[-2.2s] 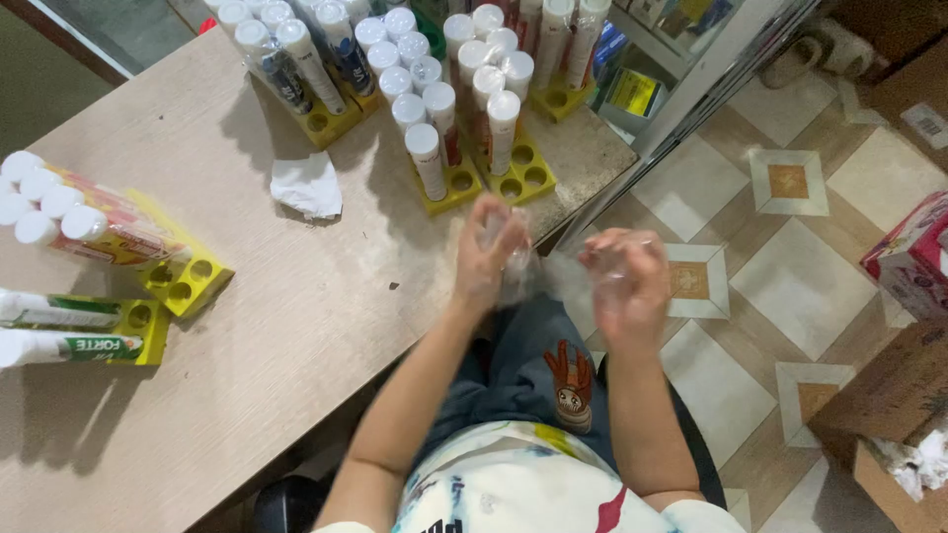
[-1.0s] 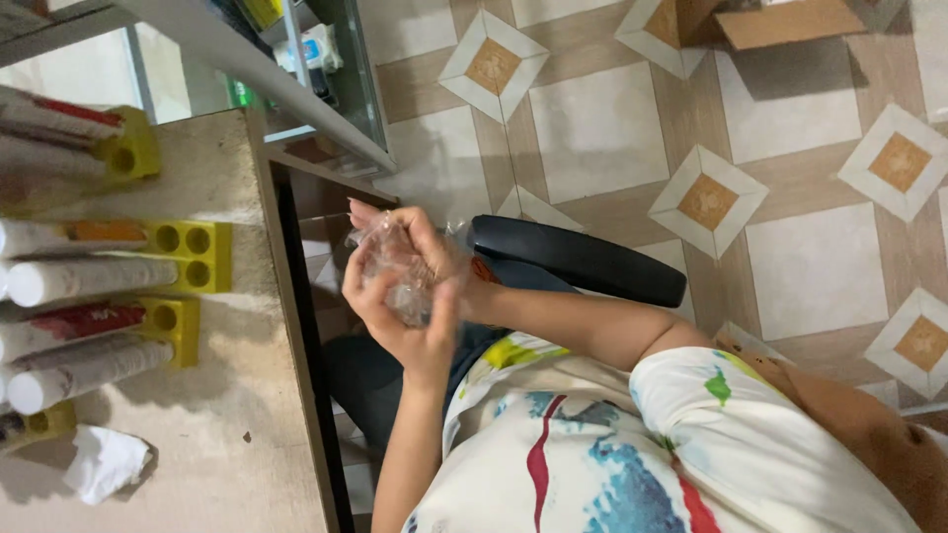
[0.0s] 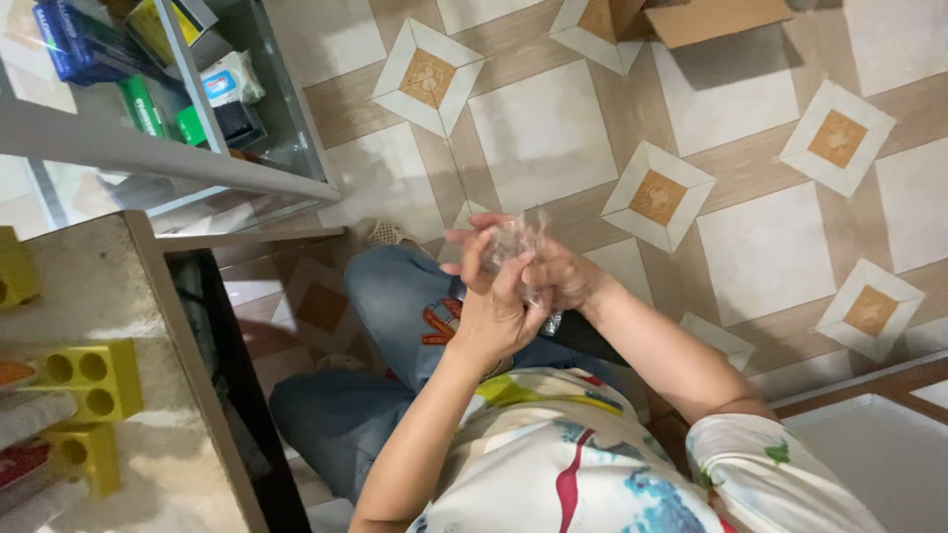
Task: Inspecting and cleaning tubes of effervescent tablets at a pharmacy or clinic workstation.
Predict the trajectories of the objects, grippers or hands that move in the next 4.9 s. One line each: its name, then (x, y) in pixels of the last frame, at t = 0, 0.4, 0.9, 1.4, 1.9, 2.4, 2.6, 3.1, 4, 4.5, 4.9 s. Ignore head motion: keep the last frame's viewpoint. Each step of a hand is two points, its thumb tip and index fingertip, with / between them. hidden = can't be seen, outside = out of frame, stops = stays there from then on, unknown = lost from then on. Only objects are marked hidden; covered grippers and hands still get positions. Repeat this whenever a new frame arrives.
crumpled clear plastic wrap: (521, 255) (613, 209) (630, 157) (623, 66) (634, 44) (583, 132) (576, 151) (592, 68) hidden hidden hidden
open cardboard box of waste: (696, 18) (696, 18) (696, 18) (696, 18) outside outside outside outside (614, 69) stops
left hand: (544, 284)/(526, 252) (630, 262)/(598, 170) (610, 197)/(606, 126) (516, 172)/(515, 150) (515, 167)/(512, 152) (523, 162)/(517, 149) (524, 165)/(517, 150) (517, 162)/(509, 148) (506, 184)/(502, 166) (440, 230)/(426, 210) (460, 198)/(448, 176)
right hand: (534, 274)/(472, 218) (593, 206)/(588, 165) (611, 141)/(611, 128) (621, 77)/(625, 59) (644, 34)/(659, 7) (588, 109)/(589, 94) (577, 147)/(578, 110) (586, 80)/(606, 39) (617, 63)/(683, 51) (615, 211)/(618, 192) (570, 173)/(580, 138)

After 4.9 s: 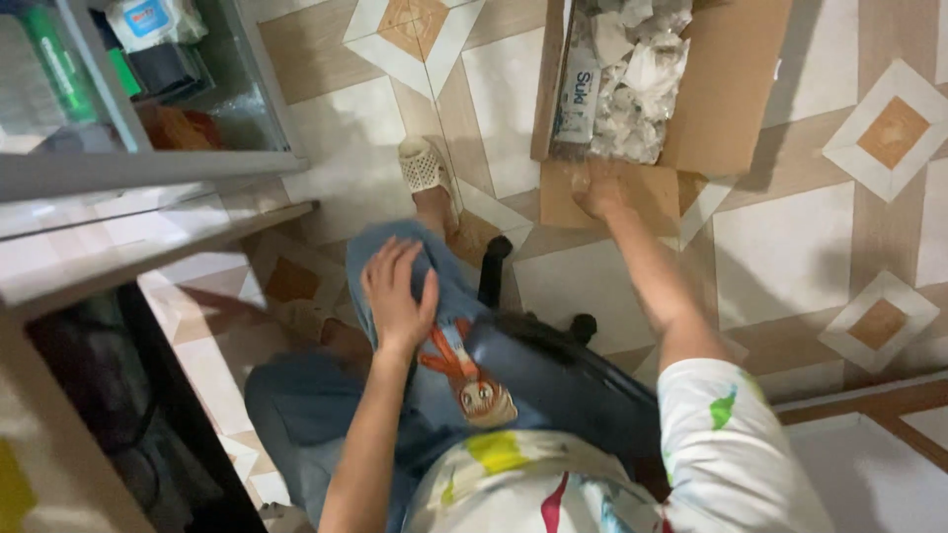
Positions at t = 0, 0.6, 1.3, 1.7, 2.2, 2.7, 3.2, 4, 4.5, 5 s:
open cardboard box of waste: (644, 96) (644, 96) (644, 96) (634, 46) (623, 53) (624, 48) (614, 60) (616, 72) stops
clear zip bag with white contents: outside outside outside outside outside outside outside (542, 63) (507, 64) (509, 70)
clear zip bag with dark contents: outside outside outside outside outside outside outside outside outside (524, 131)
left hand: (431, 272)/(417, 243) (457, 247)/(460, 230) (446, 248)/(450, 234) (441, 253)/(444, 243) (439, 259)/(441, 246) (440, 258)/(441, 247) (424, 256)/(425, 248) stops
right hand: (574, 194)/(591, 153) (575, 137)/(574, 139) (568, 115)/(574, 101) (535, 109)/(553, 105) (649, 156)/(639, 142) (571, 129)/(557, 101) (607, 176)/(613, 178) (555, 86)/(597, 66) (502, 86)/(503, 91) (547, 100)/(536, 82)

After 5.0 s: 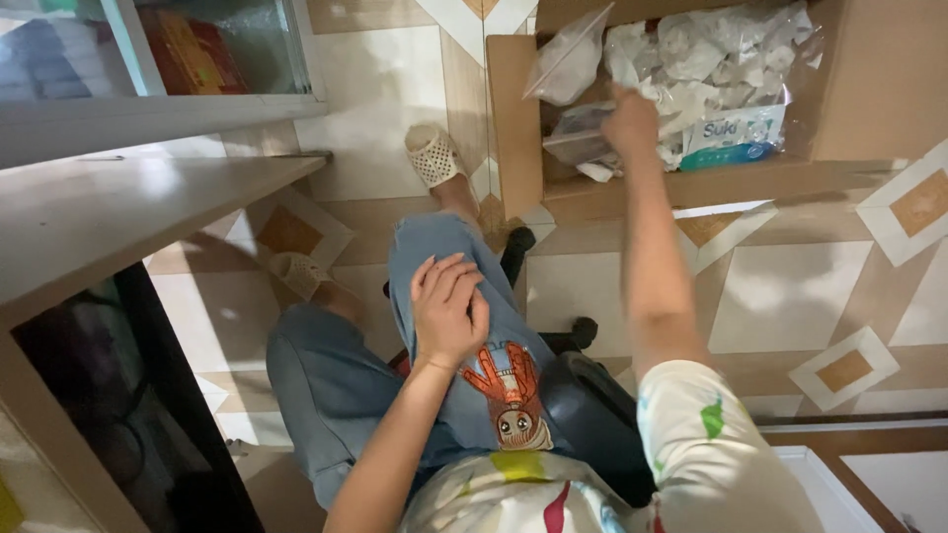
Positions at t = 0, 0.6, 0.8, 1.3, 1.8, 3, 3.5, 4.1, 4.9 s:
left hand: (475, 290)/(479, 279) (482, 285)/(486, 274) (485, 284)/(489, 275) (471, 313)/(463, 290) outside outside outside outside outside
right hand: (620, 112)/(612, 88) (573, 189)/(567, 173) (565, 197)/(563, 187) (575, 243)/(581, 236) outside/(480, 503) (474, 420)/(464, 380) outside/(327, 511) outside/(269, 514) outside

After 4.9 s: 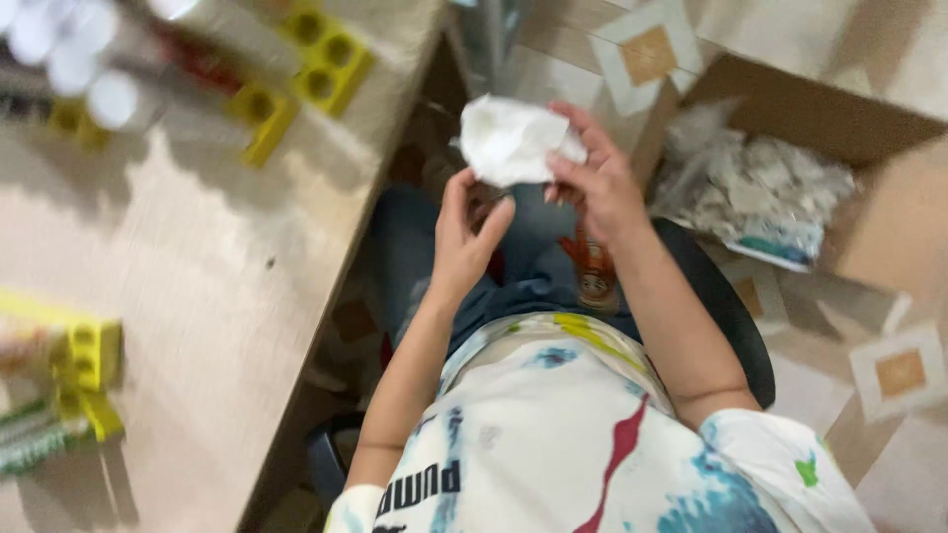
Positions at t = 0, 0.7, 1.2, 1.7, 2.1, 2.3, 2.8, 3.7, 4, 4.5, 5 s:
white wipe: (515, 142) (317, 272) (233, 358) (147, 436) (148, 440) (163, 436) (157, 431) (147, 390) (166, 385) (89, 348) (48, 259)
left hand: (499, 206)/(484, 173) (315, 305)/(313, 264) (214, 377)/(220, 336) (135, 464)/(130, 426) (155, 443)/(147, 417) (209, 408)/(209, 408) (146, 452)/(145, 414) (125, 456)/(98, 442) (203, 365)/(193, 337) (147, 327)/(189, 261) (40, 306)/(86, 248)
right hand: (555, 159)/(557, 109) (388, 239)/(382, 237) (308, 269)/(295, 274) (195, 339)/(195, 343) (190, 357)/(193, 356) (203, 384)/(208, 379) (206, 341)/(203, 347) (217, 346)/(203, 334) (230, 345)/(216, 332) (222, 361)/(149, 318) (141, 240)/(88, 241)

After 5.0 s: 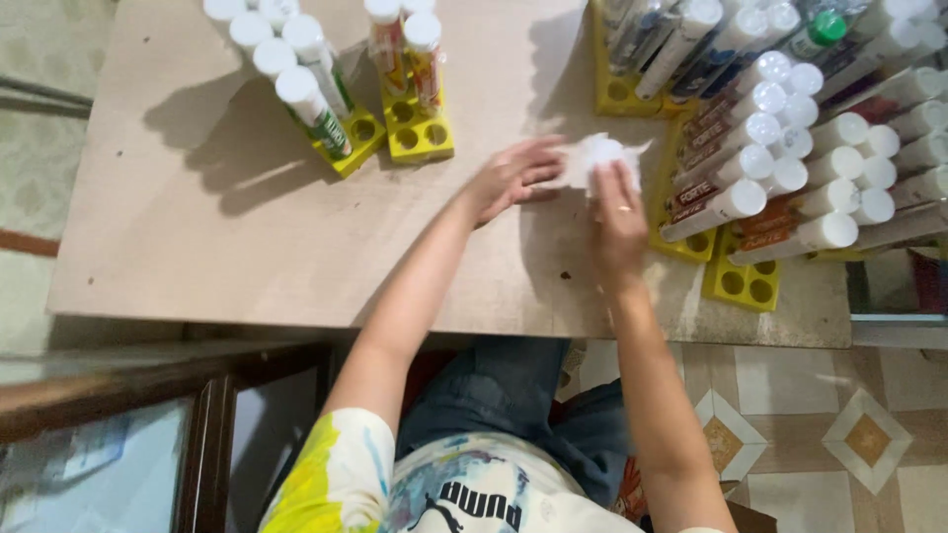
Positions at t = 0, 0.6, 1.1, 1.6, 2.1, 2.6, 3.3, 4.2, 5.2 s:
white wipe: (604, 160) (604, 165) (588, 178) (484, 237) (519, 245) (600, 249) (476, 149) (433, 186) (518, 204)
yellow rack of seven orange-labelled tubes: (412, 81) (412, 81) (412, 81) (412, 81) (410, 65) (453, 155) (469, 192) (476, 193) (443, 213)
left hand: (532, 141)/(561, 146) (527, 121)/(545, 123) (521, 126)/(537, 118) (487, 132)/(497, 113) (471, 182)/(429, 133) (484, 288)/(465, 252) (468, 295)/(424, 239) (466, 293)/(420, 236) (463, 297)/(433, 241)
right hand: (595, 194)/(597, 166) (545, 189)/(589, 155) (519, 211)/(569, 171) (435, 293)/(453, 238) (482, 295)/(489, 249) (582, 265)/(588, 239) (403, 217)/(433, 158) (419, 249)/(407, 207) (483, 248)/(517, 198)

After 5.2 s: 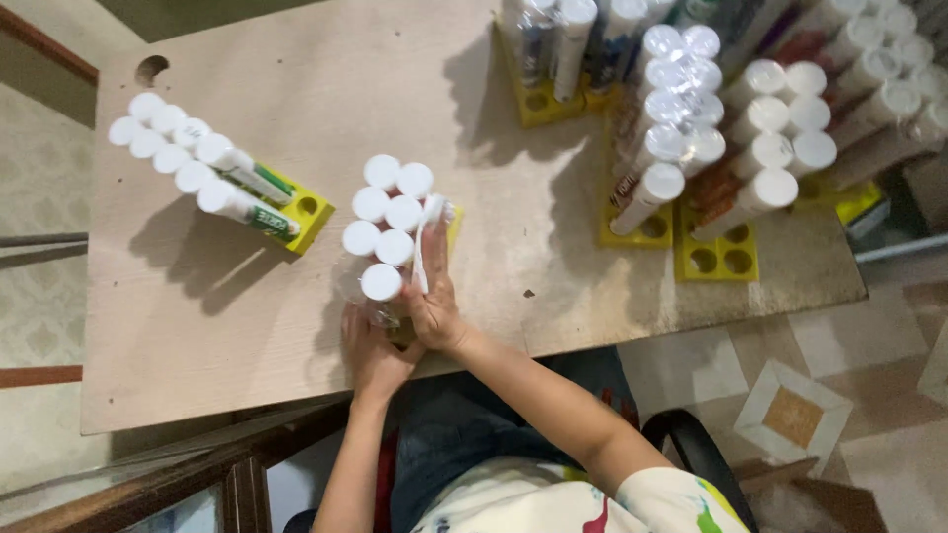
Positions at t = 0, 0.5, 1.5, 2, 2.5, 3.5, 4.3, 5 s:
white wipe: (432, 237) (448, 208) (407, 187) (436, 258) (489, 313) (498, 295) (512, 283) (528, 288)
yellow rack of seven orange-labelled tubes: (400, 255) (395, 249) (382, 241) (380, 242) (386, 249) (382, 263) (380, 276) (391, 290)
left hand: (427, 335)/(381, 288) (426, 331)/(382, 292) (416, 331)/(396, 292) (413, 321)/(383, 281) (414, 325)/(390, 287) (376, 266)/(402, 172) (426, 202)/(400, 224) (442, 248)/(415, 246)
right hand: (409, 289)/(430, 232) (443, 241)/(449, 198) (428, 235)/(417, 210) (439, 281)/(437, 260) (521, 300)/(487, 290) (541, 282)/(499, 268) (553, 281)/(513, 257) (538, 308)/(534, 283)

